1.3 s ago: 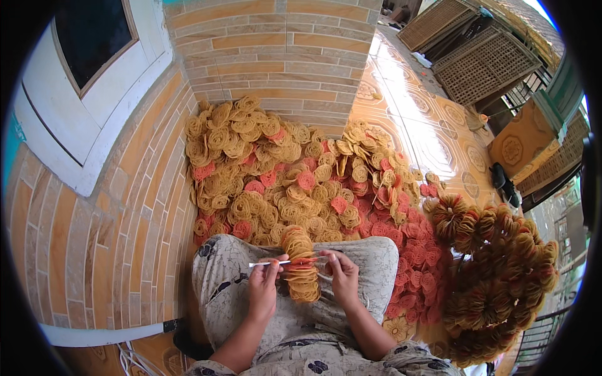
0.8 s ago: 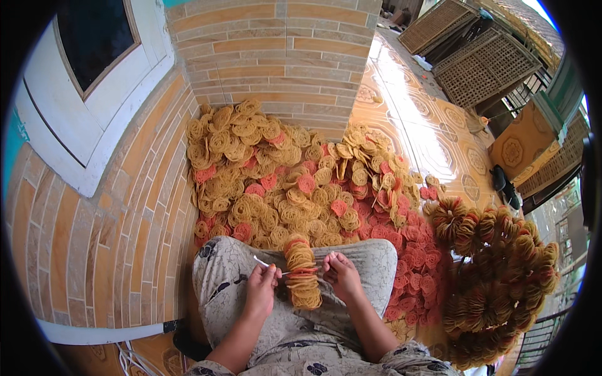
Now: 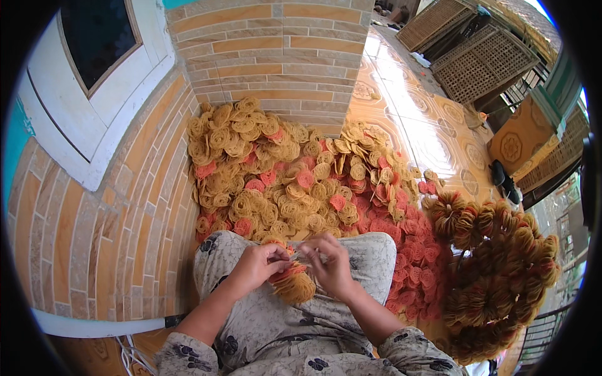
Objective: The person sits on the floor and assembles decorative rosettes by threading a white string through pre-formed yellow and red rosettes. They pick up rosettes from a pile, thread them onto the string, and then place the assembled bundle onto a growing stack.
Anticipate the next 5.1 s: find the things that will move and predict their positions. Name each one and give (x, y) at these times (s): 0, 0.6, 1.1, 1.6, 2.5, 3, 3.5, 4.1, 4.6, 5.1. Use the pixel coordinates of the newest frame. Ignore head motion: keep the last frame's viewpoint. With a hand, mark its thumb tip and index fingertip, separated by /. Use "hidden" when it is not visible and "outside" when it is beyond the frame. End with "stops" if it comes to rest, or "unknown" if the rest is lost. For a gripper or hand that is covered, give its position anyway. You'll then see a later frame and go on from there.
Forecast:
yellow and red rosette bundle on white string: (291, 276) (287, 274) (287, 271) (285, 268) (287, 268) (290, 272) (287, 271) (281, 266) (284, 267) (294, 262)
left hand: (289, 263)/(288, 259) (287, 265)/(286, 258) (280, 262)/(277, 260) (276, 263)/(273, 262) (262, 270)/(254, 272) (284, 264)/(276, 257) (279, 261)/(276, 256) (269, 259)/(266, 257) (274, 264)/(271, 265) (269, 257)/(257, 248)
right hand: (305, 251)/(302, 246) (292, 265)/(293, 259) (295, 265)/(293, 256) (286, 272)/(286, 266) (315, 263)/(310, 259) (298, 263)/(297, 258) (290, 260)/(287, 251) (286, 266)/(285, 259) (287, 258)/(295, 258) (312, 252)/(313, 257)

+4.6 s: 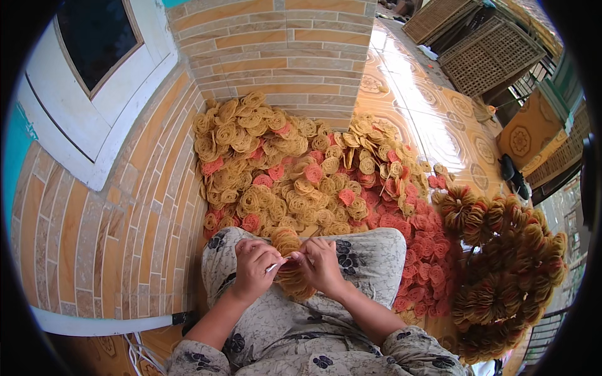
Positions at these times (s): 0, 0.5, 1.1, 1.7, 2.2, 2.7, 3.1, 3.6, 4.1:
yellow and red rosette bundle on white string: (292, 264) (302, 259) (308, 257) (358, 261) (552, 314) hidden hidden (570, 255) hidden
left hand: (282, 261)/(278, 262) (277, 253)/(265, 244) (262, 229)/(297, 241) (297, 236)/(326, 244) (241, 207)/(249, 200) (243, 200)/(241, 195) (236, 202)/(233, 201) (231, 216)/(230, 214) (227, 301)/(220, 287)
right hand: (295, 255)/(303, 254) (321, 248)/(321, 253) (333, 252)/(331, 232) (374, 265)/(390, 233) unknown

